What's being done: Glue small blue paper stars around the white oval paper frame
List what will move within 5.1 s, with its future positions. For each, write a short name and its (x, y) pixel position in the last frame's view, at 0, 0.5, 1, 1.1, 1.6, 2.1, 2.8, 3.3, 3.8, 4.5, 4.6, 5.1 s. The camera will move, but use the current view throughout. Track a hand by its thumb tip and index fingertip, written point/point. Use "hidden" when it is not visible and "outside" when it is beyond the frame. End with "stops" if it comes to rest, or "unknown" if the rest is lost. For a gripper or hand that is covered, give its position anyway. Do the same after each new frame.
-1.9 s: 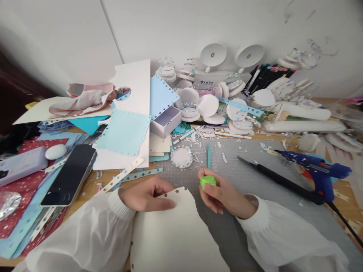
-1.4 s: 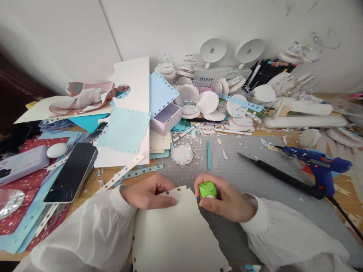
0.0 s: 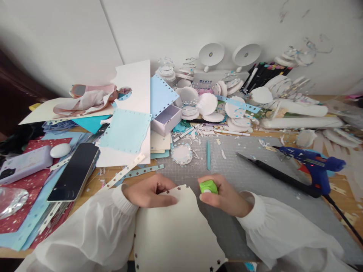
cream paper sheet with star holes: (176, 231) (176, 232) (173, 231) (174, 232) (174, 233) (175, 236) (175, 237) (175, 237) (174, 236) (177, 239) stops
green craft punch: (208, 187) (207, 190) (201, 197) (202, 198) (203, 205) (196, 204) (196, 205) (194, 201) (196, 203) (199, 208) stops
left hand: (180, 203)/(178, 211) (181, 203)/(179, 212) (181, 203)/(179, 212) (180, 203)/(179, 213) (180, 203)/(177, 212) (180, 205)/(177, 214) (180, 205)/(181, 213) (180, 205)/(181, 213) (180, 205)/(176, 213) (184, 219)/(180, 216) (184, 232)/(181, 215) (191, 227)/(173, 217)
right hand: (197, 197)/(213, 196) (195, 199)/(212, 197) (191, 208)/(207, 200) (192, 208)/(208, 200) (194, 218)/(208, 205) (186, 219)/(200, 204) (188, 223)/(199, 206) (187, 219)/(197, 204) (188, 216)/(200, 206) (189, 219)/(200, 212) stops

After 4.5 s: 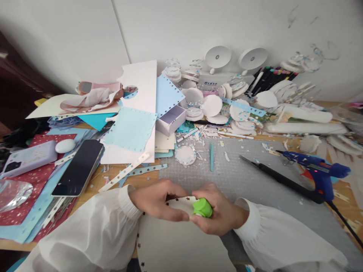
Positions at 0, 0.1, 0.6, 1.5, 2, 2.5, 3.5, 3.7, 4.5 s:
cream paper sheet with star holes: (180, 238) (181, 238) (183, 238) (182, 234) (184, 229) stops
green craft punch: (202, 208) (203, 208) (201, 207) (202, 203) (197, 196) (197, 192) (202, 186) (199, 189) (200, 190)
left hand: (188, 219)/(183, 215) (188, 231)/(184, 214) (195, 226)/(176, 215) (190, 211)/(178, 215) (189, 207)/(197, 190) (191, 195)/(191, 196) (188, 183)/(175, 194) (190, 185)/(175, 195) (189, 186)/(176, 197)
right hand: (192, 219)/(204, 212) (192, 219)/(202, 212) (189, 219)/(204, 210) (194, 215)/(207, 205) (192, 200)/(197, 189) (192, 199)/(198, 189) (196, 192)/(204, 186) (194, 196)/(202, 188) (194, 202)/(201, 190)

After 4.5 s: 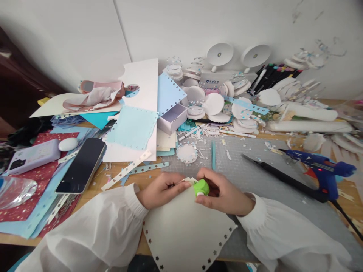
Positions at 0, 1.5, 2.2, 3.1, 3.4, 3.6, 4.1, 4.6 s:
cream paper sheet with star holes: (187, 225) (187, 232) (185, 236) (186, 234) (188, 230) (188, 227) stops
green craft punch: (201, 188) (203, 202) (205, 209) (205, 205) (204, 197) (203, 195) (203, 193) (196, 202)
left hand: (191, 184)/(178, 195) (193, 194)/(190, 203) (198, 227)/(197, 201) (198, 221)/(198, 198) (194, 206)/(185, 205) (191, 190)/(176, 200) (193, 194)/(190, 198) (198, 215)/(200, 198)
right hand: (196, 201)/(202, 189) (195, 211)/(206, 206) (196, 218)/(211, 214) (195, 214)/(210, 210) (195, 206)/(208, 204) (196, 205)/(208, 200) (197, 205)/(210, 195) (199, 201)/(203, 192)

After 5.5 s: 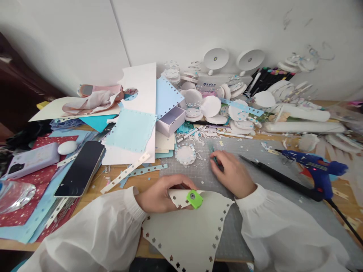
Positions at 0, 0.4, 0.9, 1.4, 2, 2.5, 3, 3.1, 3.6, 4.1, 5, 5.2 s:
green craft punch: (195, 199) (195, 199) (196, 200) (196, 202) (196, 205) (196, 200) (195, 197) (195, 192) (196, 180) (199, 187) (203, 199) (204, 204)
teal tweezers: (215, 158) (230, 154) (217, 177) (214, 183) (207, 183) (205, 176) (219, 159) (216, 154) (214, 158) stops
left hand: (194, 212)/(198, 193) (194, 212)/(198, 193) (195, 212)/(197, 197) (195, 210)/(196, 198) (196, 213)/(196, 199) (195, 213)/(196, 202) (194, 197)/(196, 194) (194, 193)/(196, 190) (189, 179)/(192, 184) (187, 179)/(188, 184) (190, 191)/(195, 193) (192, 193)/(197, 197)
right hand: (215, 162)/(210, 160) (226, 156)/(226, 156) (221, 172)/(216, 175) (217, 180)/(211, 184) (210, 175)/(205, 181) (211, 165)/(206, 171) (216, 155)/(224, 155) (215, 158)/(225, 148) (196, 190)/(196, 180) (196, 201)/(199, 190) (195, 212)/(210, 207) (196, 216)/(212, 211)

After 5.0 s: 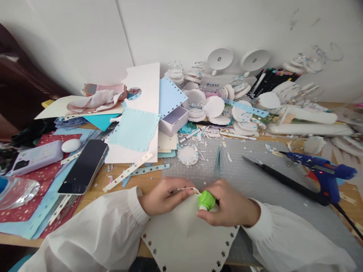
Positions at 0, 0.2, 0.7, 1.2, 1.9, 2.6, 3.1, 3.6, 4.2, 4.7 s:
cream paper sheet with star holes: (188, 230) (188, 232) (187, 233) (187, 234) (188, 223) (189, 221) (188, 220) (187, 220) (186, 227) (185, 227)
green craft punch: (206, 201) (206, 206) (207, 207) (205, 208) (204, 188) (199, 192) (201, 182) (203, 183) (209, 202) (209, 205)
left hand: (193, 192)/(198, 195) (195, 194)/(200, 198) (198, 208)/(202, 197) (201, 226)/(210, 196) (194, 190)/(202, 181) (199, 201)/(198, 184) (190, 181)/(192, 175) (188, 176)/(190, 177) (194, 191)/(197, 193) (194, 191)/(197, 194)
right hand: (198, 214)/(213, 208) (199, 218)/(215, 213) (200, 218)/(216, 215) (199, 215)/(214, 216) (201, 199)/(212, 193) (195, 196)/(202, 191) (200, 193)/(201, 180) (202, 194)/(203, 182) (203, 217)/(218, 206) (203, 221)/(216, 213)

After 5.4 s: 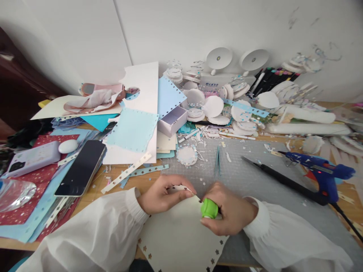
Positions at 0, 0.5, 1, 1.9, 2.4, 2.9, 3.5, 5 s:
cream paper sheet with star holes: (182, 228) (182, 228) (189, 224) (189, 221) (189, 217) (188, 217) (187, 225) (185, 228)
green craft punch: (209, 209) (209, 207) (204, 193) (201, 191) (196, 190) (206, 178) (211, 191) (212, 200)
left hand: (193, 194)/(196, 196) (193, 192)/(195, 194) (190, 189)/(192, 181) (191, 192)/(193, 183) (195, 199)/(191, 177) (186, 176)/(187, 176) (189, 184)/(190, 185) (190, 188)/(192, 190)
right hand: (203, 223)/(219, 215) (202, 221)/(217, 214) (199, 197)/(217, 192) (199, 193)/(202, 188) (194, 195)/(197, 188) (204, 187)/(207, 178) (205, 201)/(214, 192) (205, 215)/(216, 203)

